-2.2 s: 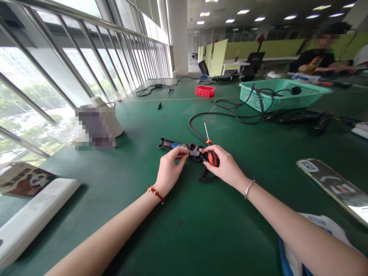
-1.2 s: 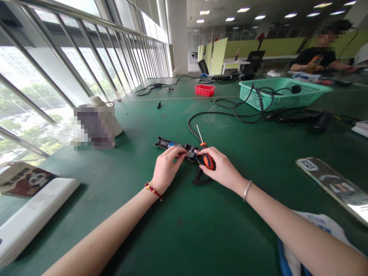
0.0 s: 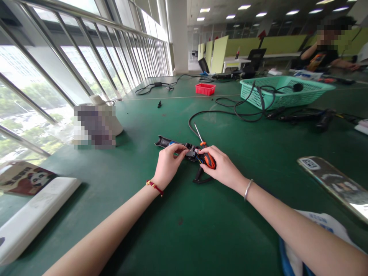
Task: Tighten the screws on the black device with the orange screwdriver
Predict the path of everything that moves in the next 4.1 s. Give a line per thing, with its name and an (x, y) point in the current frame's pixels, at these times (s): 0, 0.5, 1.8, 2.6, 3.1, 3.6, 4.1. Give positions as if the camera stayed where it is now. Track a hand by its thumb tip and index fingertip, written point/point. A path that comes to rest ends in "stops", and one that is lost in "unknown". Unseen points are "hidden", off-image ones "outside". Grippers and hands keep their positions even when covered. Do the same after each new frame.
orange and black screwdriver: (205, 150) (206, 149) (215, 143) (225, 151) (223, 151) (223, 147) (221, 153)
left hand: (187, 150)/(188, 152) (186, 151)/(190, 147) (192, 160)/(193, 155) (187, 161)/(178, 151) (188, 160)/(179, 151) stops
right hand: (203, 165)/(199, 156) (203, 165)/(200, 155) (207, 159)/(206, 143) (226, 145)/(230, 148) (223, 147)/(228, 149) (225, 150)/(232, 138) (222, 152)/(228, 141)

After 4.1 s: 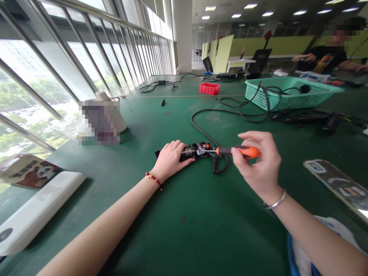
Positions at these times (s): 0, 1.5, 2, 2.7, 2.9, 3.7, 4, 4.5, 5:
left hand: (195, 159)/(186, 150) (192, 156)/(187, 150) (191, 156)/(187, 150) (186, 158)/(189, 150) (185, 158)/(189, 150) (185, 153)/(193, 145) (185, 154)/(193, 146) (185, 154)/(193, 146) (186, 155)/(198, 147)
right hand: (231, 151)/(238, 140) (231, 153)/(236, 142) (232, 154)/(237, 138) (232, 153)/(237, 141) (231, 154)/(233, 143) (230, 155)/(234, 143) (230, 155)/(239, 136) (229, 154)/(232, 146) (229, 156)/(237, 139)

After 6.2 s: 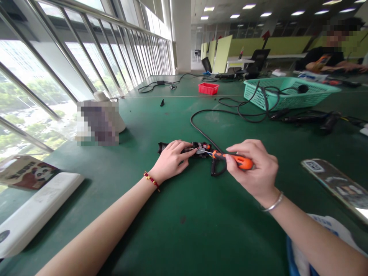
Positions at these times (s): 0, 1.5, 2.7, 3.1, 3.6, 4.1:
orange and black screwdriver: (227, 157) (226, 157) (225, 150) (225, 148) (225, 151) (223, 150)
left hand: (187, 157)/(197, 152) (188, 159)/(199, 152) (187, 154)/(188, 142) (187, 154)/(186, 146) stops
right hand: (226, 156)/(229, 150) (226, 156)/(229, 150) (228, 157)/(231, 143) (229, 156)/(236, 140) (227, 158)/(232, 141) (225, 158)/(232, 141)

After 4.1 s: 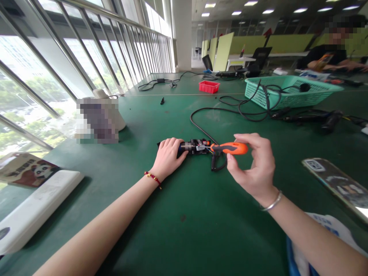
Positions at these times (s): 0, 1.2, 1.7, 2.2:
orange and black screwdriver: (224, 148) (225, 156) (234, 156) (234, 152)
right hand: (226, 156)/(234, 139) (225, 155)/(226, 151) (238, 150)/(235, 159) (238, 147)/(234, 155)

